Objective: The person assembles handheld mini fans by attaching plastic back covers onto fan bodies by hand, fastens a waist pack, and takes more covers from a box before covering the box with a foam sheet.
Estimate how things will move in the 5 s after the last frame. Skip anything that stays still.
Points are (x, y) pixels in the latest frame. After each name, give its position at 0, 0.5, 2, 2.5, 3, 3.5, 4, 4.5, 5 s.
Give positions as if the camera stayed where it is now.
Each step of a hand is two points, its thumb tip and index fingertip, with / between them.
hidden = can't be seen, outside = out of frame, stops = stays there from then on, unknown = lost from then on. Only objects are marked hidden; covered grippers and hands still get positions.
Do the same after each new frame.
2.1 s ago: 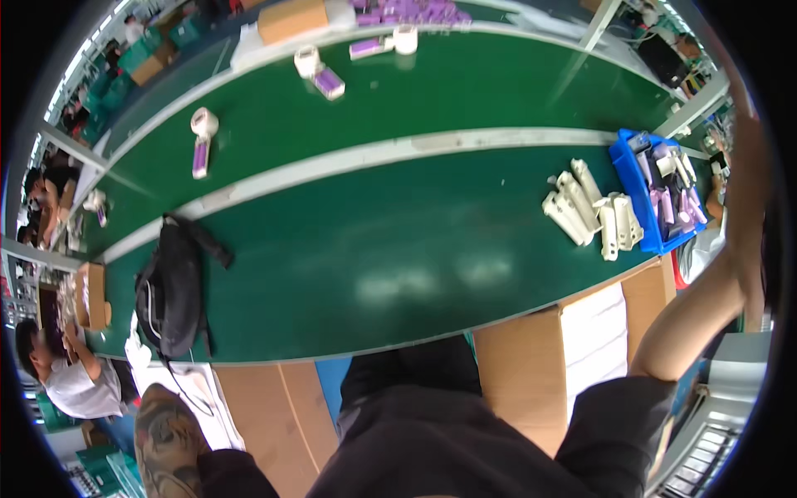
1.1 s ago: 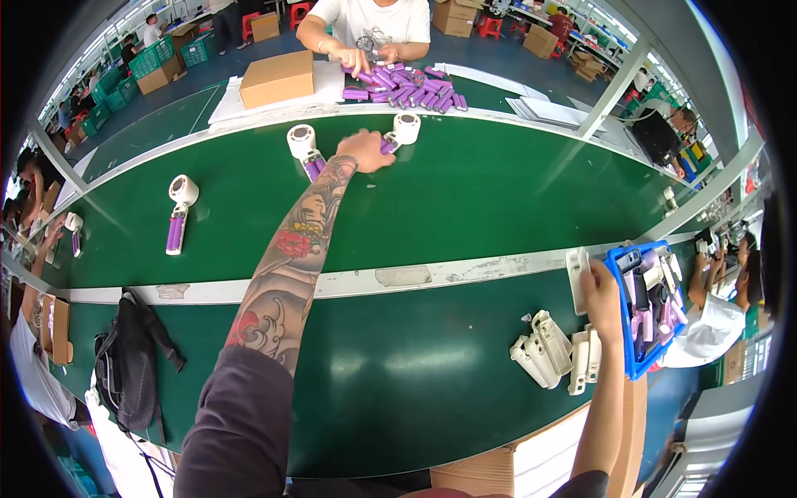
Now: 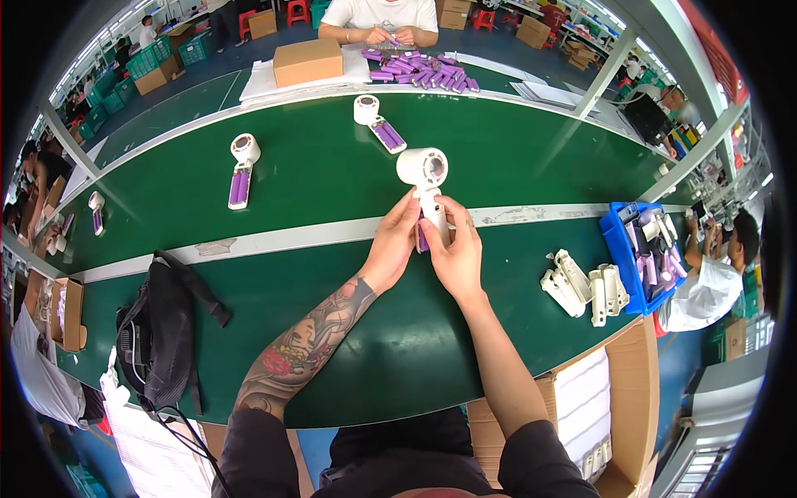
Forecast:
white handheld mini fan: (425, 189) (416, 188) (504, 192) (588, 165) stops
white handheld mini fan: (377, 123) (377, 123) (377, 123) (377, 123) (459, 121) (475, 164) (423, 197) (426, 183) (431, 179)
white plastic back cover: (435, 215) (415, 216) (512, 221) (593, 178) stops
white plastic back cover: hidden hidden hidden hidden (567, 273) (582, 251) (469, 207) (447, 210) (436, 205)
left hand: (414, 203)/(424, 192) (431, 216)/(426, 186) (410, 203)/(417, 192) (440, 153)/(434, 136) (447, 147)/(445, 134) (443, 189)/(445, 174) (421, 187)/(432, 191) (423, 194)/(432, 181) (442, 204)/(437, 179)
right hand: (433, 227)/(441, 200) (427, 236)/(434, 200) (499, 203)/(477, 195) (557, 200)/(545, 199) (573, 283)/(573, 270) (577, 254)/(574, 243) (478, 201)/(456, 189) (447, 218)/(454, 193) (438, 227)/(448, 192)

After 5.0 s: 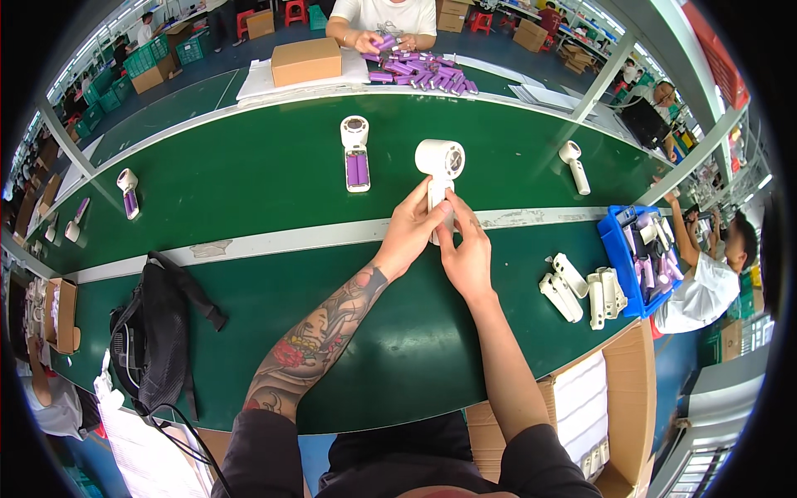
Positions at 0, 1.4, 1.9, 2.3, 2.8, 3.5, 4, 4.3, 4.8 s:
white handheld mini fan: (440, 181) (474, 199) (487, 204) (482, 205) (506, 150) stops
white handheld mini fan: (356, 152) (356, 152) (356, 152) (406, 142) (380, 161) (408, 194) (413, 191) (415, 186) (411, 183)
white plastic back cover: (440, 207) (479, 225) (485, 231) (480, 231) (510, 167) stops
white plastic back cover: (570, 275) (570, 275) (570, 275) (570, 275) (570, 275) (568, 268) (470, 209) (436, 202) (415, 208)
left hand: (445, 206)/(440, 181) (399, 186)/(399, 173) (411, 182)/(389, 162) (413, 167)/(384, 149) (391, 177)/(394, 173) (404, 187)/(417, 187) (401, 185)/(415, 181) (405, 192)/(418, 184) (416, 196)/(422, 182)
right hand: (441, 228)/(451, 193) (474, 214)/(453, 210) (475, 207)/(459, 208) (462, 204)/(449, 208) (490, 204)/(488, 194) (577, 260)/(573, 250) (482, 194)/(464, 181) (428, 205)/(437, 188) (413, 227)/(419, 201)

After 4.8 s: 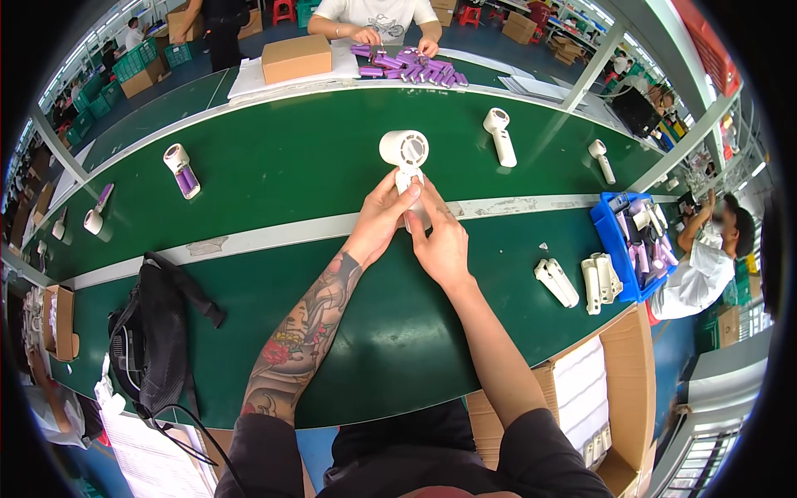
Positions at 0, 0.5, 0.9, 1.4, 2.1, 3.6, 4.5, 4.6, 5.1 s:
white handheld mini fan: (407, 174) (414, 183) (422, 179) (441, 186) (293, 184) stops
white handheld mini fan: (182, 171) (182, 171) (182, 171) (182, 171) (220, 156) (306, 203) (325, 208) (314, 216) (346, 207)
white plastic back cover: (412, 199) (425, 201) (429, 200) (447, 210) (293, 208) stops
white plastic back cover: hidden hidden hidden hidden (562, 279) (367, 219) (360, 218) (358, 224) (373, 226)
left hand: (413, 188)/(417, 174) (426, 211)/(421, 182) (422, 199)/(423, 189) (400, 186)/(413, 183) (223, 168)/(196, 169) (369, 201)/(375, 188) (382, 224)/(375, 194) (372, 218)/(375, 195) (273, 240)/(279, 234)
right hand: (410, 219)/(415, 192) (415, 223)/(419, 197) (411, 219)/(414, 197) (449, 202)/(424, 195) (564, 272)/(565, 255) (368, 227)/(382, 189) (379, 235)/(379, 207) (374, 225)/(377, 199) (409, 200)/(386, 202)

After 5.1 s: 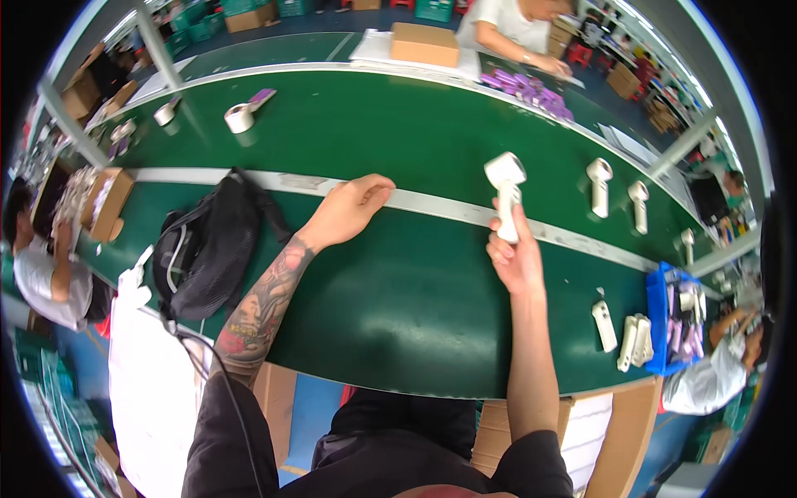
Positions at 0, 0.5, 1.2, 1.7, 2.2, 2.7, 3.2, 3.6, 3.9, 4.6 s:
white handheld mini fan: (507, 192) (574, 208) stops
white plastic back cover: (508, 217) (573, 229) stops
black waist pack: (209, 249) (209, 249) (218, 261) (229, 269) (229, 264) (226, 264) (214, 255) (215, 254) (213, 271) (214, 256)
left hand: (387, 198)/(391, 195) (181, 274)/(163, 257) (180, 299)/(173, 276) (169, 226)/(177, 219) (191, 208)/(198, 196) (193, 192)/(198, 185) (188, 184)/(195, 175) (192, 185)/(202, 172) (186, 222)/(204, 204) (202, 228)/(212, 227)
right hand: (520, 208)/(499, 202) (482, 197)/(481, 180) (220, 204)/(213, 196) (217, 201)/(211, 199) (202, 182)/(205, 177) (195, 199)/(197, 194) (204, 288)/(201, 285) (210, 276)/(203, 269) (206, 252)/(199, 244) (221, 292)/(210, 294)

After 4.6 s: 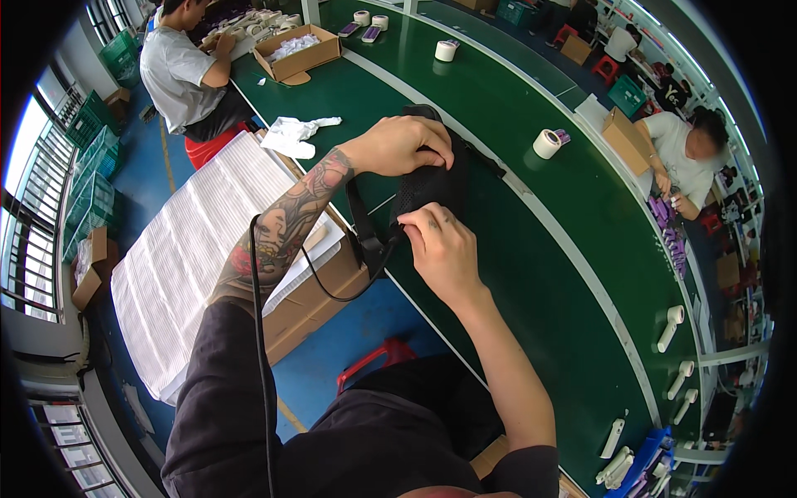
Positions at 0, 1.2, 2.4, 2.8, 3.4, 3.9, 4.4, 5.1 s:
black waist pack: (427, 189) (422, 185) (402, 154) (404, 156) (414, 180) (424, 201) (379, 217) (289, 370)
left hand: (436, 162)/(441, 167) (370, 154)/(362, 145) (230, 56)/(231, 46) (205, 94)/(189, 75) (351, 192)/(347, 175) (332, 188)/(330, 187) (301, 201)/(312, 196) (212, 336)/(223, 340)
right hand: (419, 221)/(416, 217) (445, 187)/(461, 168) (467, 153)/(468, 122) (477, 168)/(470, 148) (488, 190)/(479, 180) (516, 204)/(510, 191) (455, 278)/(465, 239) (418, 353)/(411, 323)

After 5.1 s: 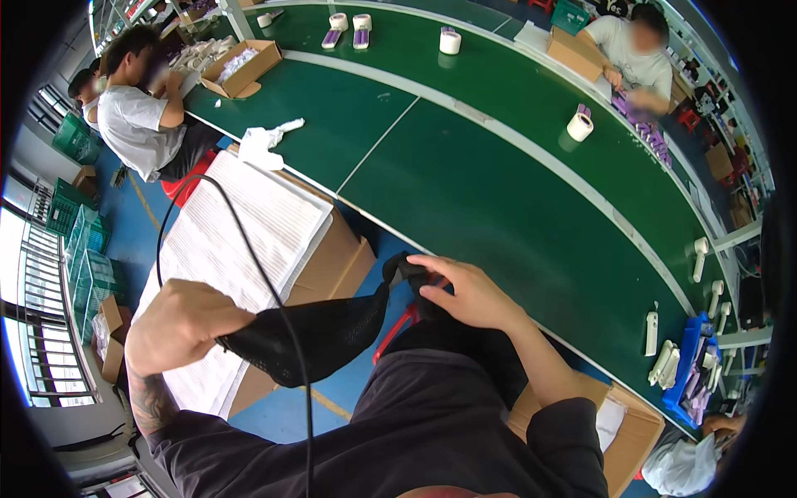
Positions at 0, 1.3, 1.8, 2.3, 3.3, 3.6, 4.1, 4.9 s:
left hand: (231, 325)/(242, 324) (290, 457)/(291, 457) (304, 449)/(297, 448) (309, 424)/(309, 418) (390, 352)/(405, 348) (369, 365)/(386, 346) (414, 390)/(429, 374) (422, 392)/(438, 381)
right hand: (431, 289)/(415, 262) (484, 477)/(475, 474) (483, 491)/(474, 487) (506, 486)/(495, 479) (514, 408)/(504, 400) (498, 395)/(488, 391) (479, 396)/(467, 399) (451, 412)/(445, 419)

